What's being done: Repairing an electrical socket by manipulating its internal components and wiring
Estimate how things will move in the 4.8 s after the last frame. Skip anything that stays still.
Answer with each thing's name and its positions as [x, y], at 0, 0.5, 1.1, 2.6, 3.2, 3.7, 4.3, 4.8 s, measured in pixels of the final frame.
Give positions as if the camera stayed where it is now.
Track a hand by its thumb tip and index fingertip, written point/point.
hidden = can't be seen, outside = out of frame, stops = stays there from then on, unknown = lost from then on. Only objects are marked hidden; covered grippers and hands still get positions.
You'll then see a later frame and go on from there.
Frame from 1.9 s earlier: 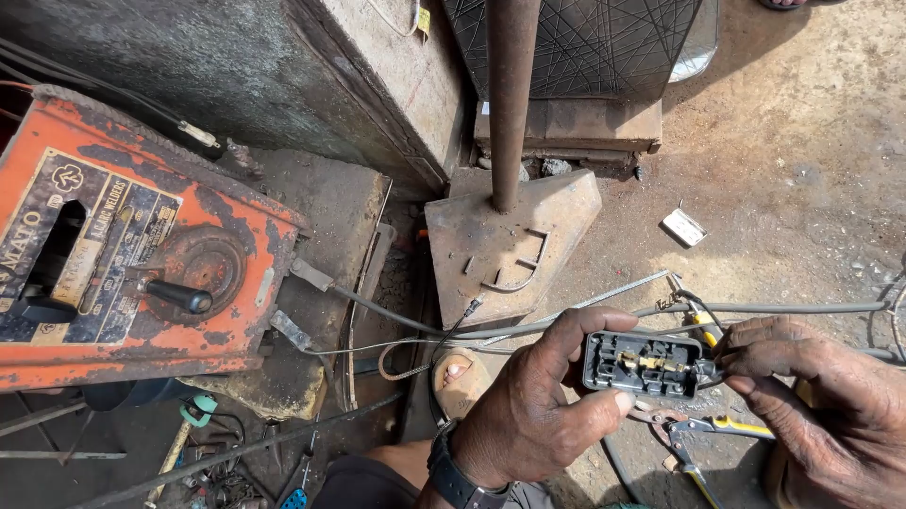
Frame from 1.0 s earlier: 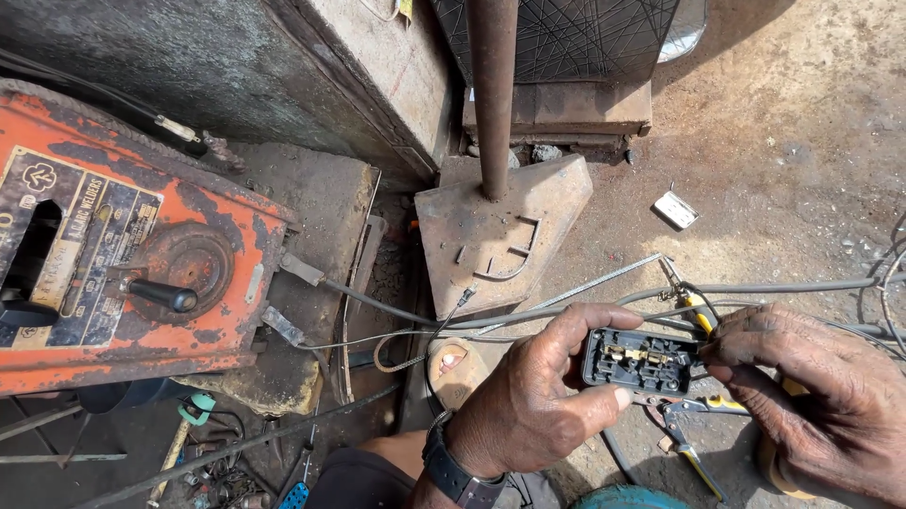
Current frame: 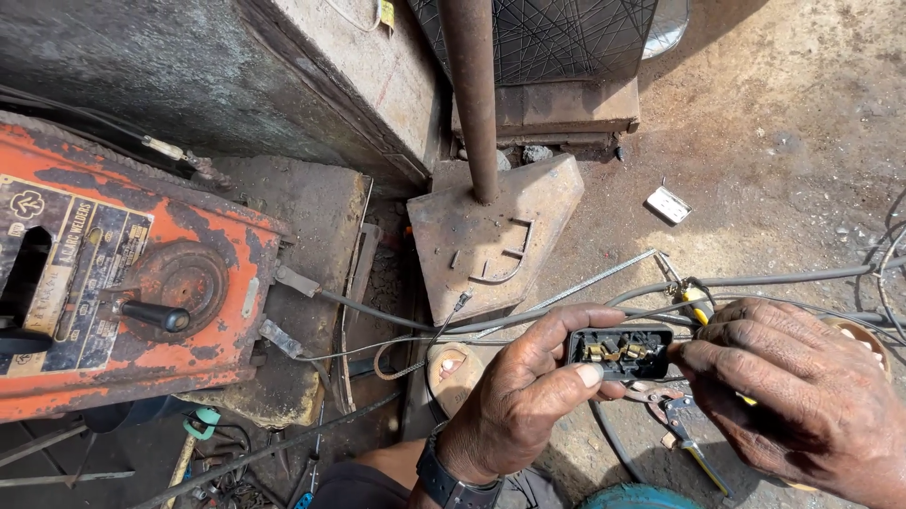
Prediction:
black plastic socket housing: [620, 352] [623, 354] [613, 349] [598, 361] [592, 354] [598, 344] stops
wired brass contact strip: [619, 351] [618, 364] [608, 359] [605, 355] [602, 345] [598, 336] [609, 321] [618, 324]
left hand: [594, 370]/[618, 321] [602, 389]/[626, 347] [606, 393]/[615, 332] [591, 353]/[592, 331] [583, 336]/[585, 324] [558, 313]/[587, 312] [618, 362]/[619, 314] [581, 304]/[600, 322]
right hand: [692, 384]/[681, 349] [695, 400]/[679, 369] [693, 408]/[674, 379] [667, 388]/[648, 356] [642, 344]/[632, 337] [638, 350]/[627, 337] [662, 327]/[650, 317] [668, 330]/[652, 322]

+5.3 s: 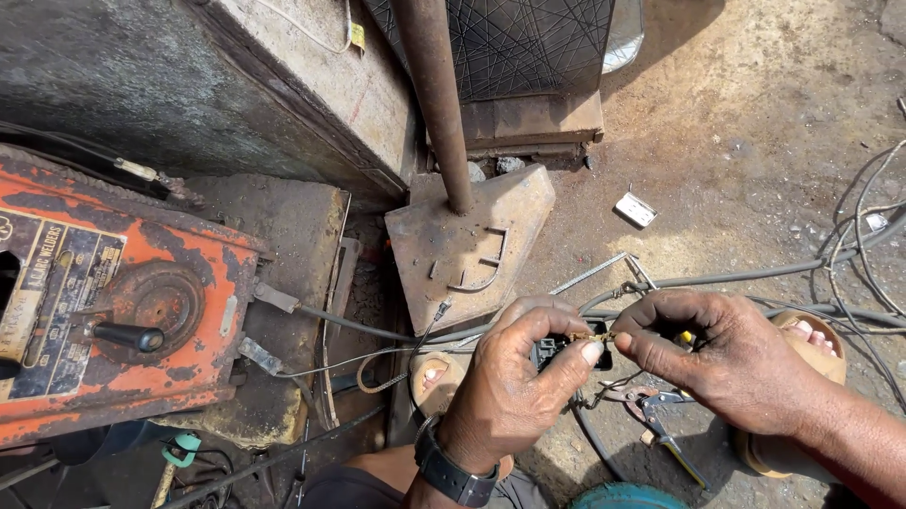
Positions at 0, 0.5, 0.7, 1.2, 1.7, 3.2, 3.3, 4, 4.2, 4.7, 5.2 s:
black plastic socket housing: [573, 349] [562, 339] [559, 333] [566, 324] [571, 331] [576, 341] [574, 341] [568, 413] [570, 422] [570, 399] [554, 397]
wired brass contact strip: [592, 338] [595, 344] [594, 339] [599, 351] [597, 353] [589, 365] [589, 365] [585, 377] [587, 384] [585, 373] [593, 380]
left hand: [591, 345]/[588, 336] [576, 354]/[574, 336] [581, 347]/[569, 332] [583, 361]/[579, 339] [594, 363]/[578, 343] [576, 369]/[574, 348] [574, 369]/[571, 346] [582, 379]/[582, 374] [580, 390]/[580, 382] [578, 374]/[576, 371] [587, 389]/[586, 368]
right hand: [620, 338]/[622, 354] [613, 357]/[616, 348] [615, 358]/[620, 337] [624, 360]/[627, 342] [619, 370]/[622, 338] [617, 387]/[612, 368] [615, 390]/[608, 376] [620, 396]/[596, 395] [621, 400]/[610, 404] [613, 383]/[612, 386] [627, 404]/[606, 357]

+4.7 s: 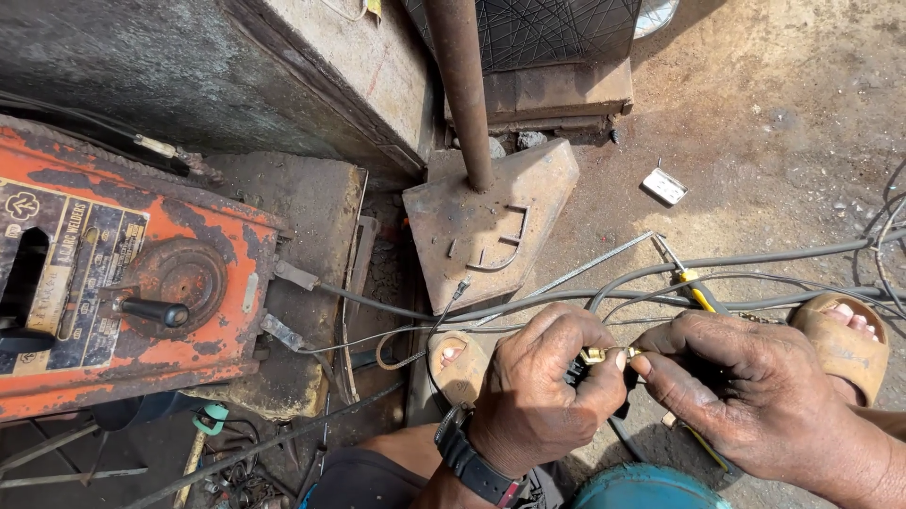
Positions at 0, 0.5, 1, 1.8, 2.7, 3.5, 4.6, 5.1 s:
black plastic socket housing: [597, 382] [582, 380] [589, 390] [607, 398] [590, 321] [602, 334] [607, 348] [603, 348]
wired brass contact strip: [613, 355] [623, 362] [616, 370] [612, 357] [601, 310] [597, 315] [608, 341] [607, 342]
left hand: [606, 355]/[604, 353] [618, 372]/[617, 350] [625, 383]/[619, 361] [632, 367]/[625, 361] [530, 278]/[562, 269] [538, 300]/[575, 287] [568, 334]/[574, 292] [575, 341]/[561, 289]
right hand: [642, 366]/[640, 369] [657, 387]/[636, 339] [660, 383]/[640, 367] [643, 362]/[643, 398] [649, 342]/[643, 311] [648, 348]/[638, 308] [669, 390]/[644, 332] [657, 360]/[659, 309]

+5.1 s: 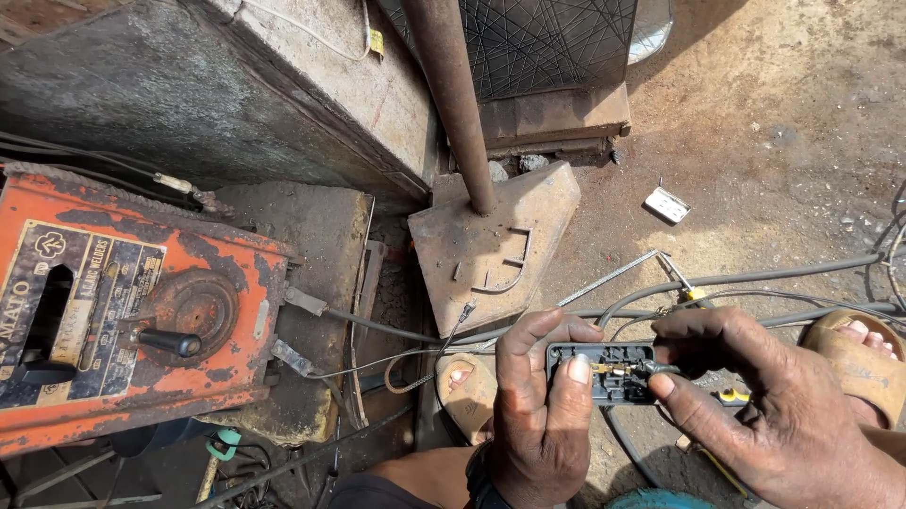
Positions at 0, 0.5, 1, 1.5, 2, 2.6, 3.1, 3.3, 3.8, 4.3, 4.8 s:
black plastic socket housing: [606, 373] [623, 372] [638, 353] [638, 350] [638, 351] [623, 350] [591, 342] [589, 341] [619, 350] [612, 339] [617, 337]
wired brass contact strip: [610, 368] [616, 369] [623, 349] [626, 355] [633, 362] [619, 348] [603, 336] [601, 336] [628, 348] [622, 337] [624, 333]
left hand: [575, 368]/[561, 316] [588, 375]/[567, 302] [583, 358]/[612, 328] [595, 353]/[607, 328] [594, 369]/[599, 332] [612, 353]/[601, 323] [574, 327]/[576, 320] [570, 327]/[574, 323] [608, 345]/[601, 327] [599, 326]/[588, 317] [606, 322]/[593, 324]
right hand: [662, 384]/[662, 333] [635, 367]/[624, 344] [654, 351]/[652, 335] [656, 361]/[658, 330] [675, 384]/[663, 323] [650, 364]/[643, 327] [668, 363]/[660, 341] [665, 365]/[659, 341] [656, 346]/[646, 341] [667, 340]/[637, 321] [657, 331]/[640, 307]

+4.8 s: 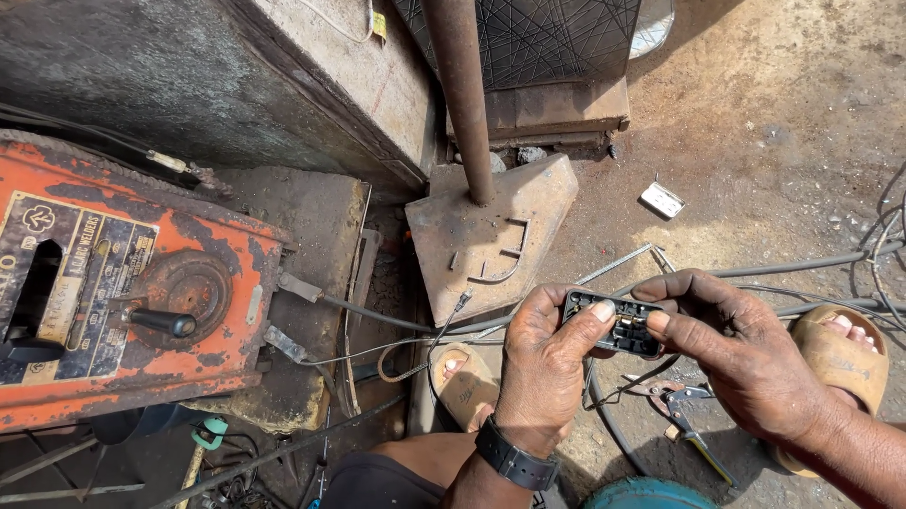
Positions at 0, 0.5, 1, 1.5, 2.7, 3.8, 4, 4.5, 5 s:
black plastic socket housing: [614, 324] [622, 302] [627, 252] [610, 279] [530, 269] [557, 280] stops
wired brass contact strip: [621, 320] [610, 288] [625, 235] [595, 263] [530, 262] [557, 273] stops
wired brass contact strip: hidden hidden hidden hidden [703, 211] [594, 303] [597, 303] stops
left hand: [605, 308]/[591, 310] [618, 299]/[607, 283] [501, 273]/[527, 264] [608, 275]/[618, 269] [529, 257]/[526, 271] [558, 266]/[554, 269] [537, 262]/[547, 274] [517, 263]/[547, 272] [514, 264]/[548, 272]
right hand: [654, 319]/[637, 296] [653, 290]/[644, 288] [661, 248]/[656, 246] [637, 274]/[637, 267] [678, 267]/[670, 261] [626, 343]/[619, 311] [632, 337]/[623, 308] [631, 340]/[626, 309] [627, 343]/[625, 323]

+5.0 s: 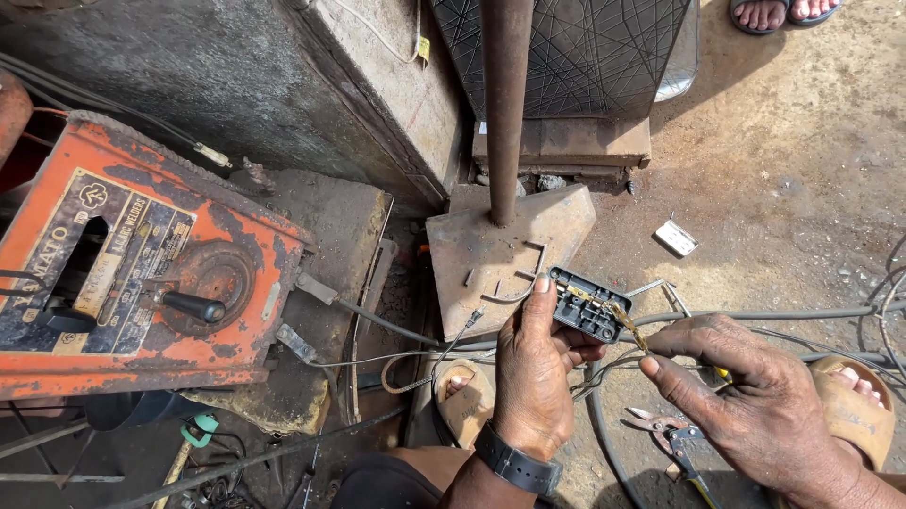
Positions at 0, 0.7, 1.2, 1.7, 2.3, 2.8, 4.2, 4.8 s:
black plastic socket housing: [585, 304] [595, 310] [602, 317] [604, 318] [609, 327] [614, 329] [608, 340] [609, 340]
wired brass contact strip: [585, 296] [596, 302] [604, 309] [606, 310] [611, 320] [616, 323] [611, 333] [619, 323]
wired brass contact strip: [628, 327] [632, 330] [614, 328] [608, 331] [612, 341] [615, 346] [628, 348] [620, 335]
left hand: [542, 284]/[573, 294] [553, 291]/[579, 303] [556, 301]/[592, 312] [558, 306]/[595, 317] [569, 311]/[589, 326] [572, 317]/[585, 300] [585, 310]/[562, 303] [599, 313]/[583, 307]
right hand: [648, 370]/[646, 350] [647, 368]/[654, 352] [655, 367]/[655, 355] [653, 375]/[646, 359] [659, 389]/[648, 369] [657, 391]/[643, 362] [638, 380]/[653, 372] [639, 358]/[649, 344]

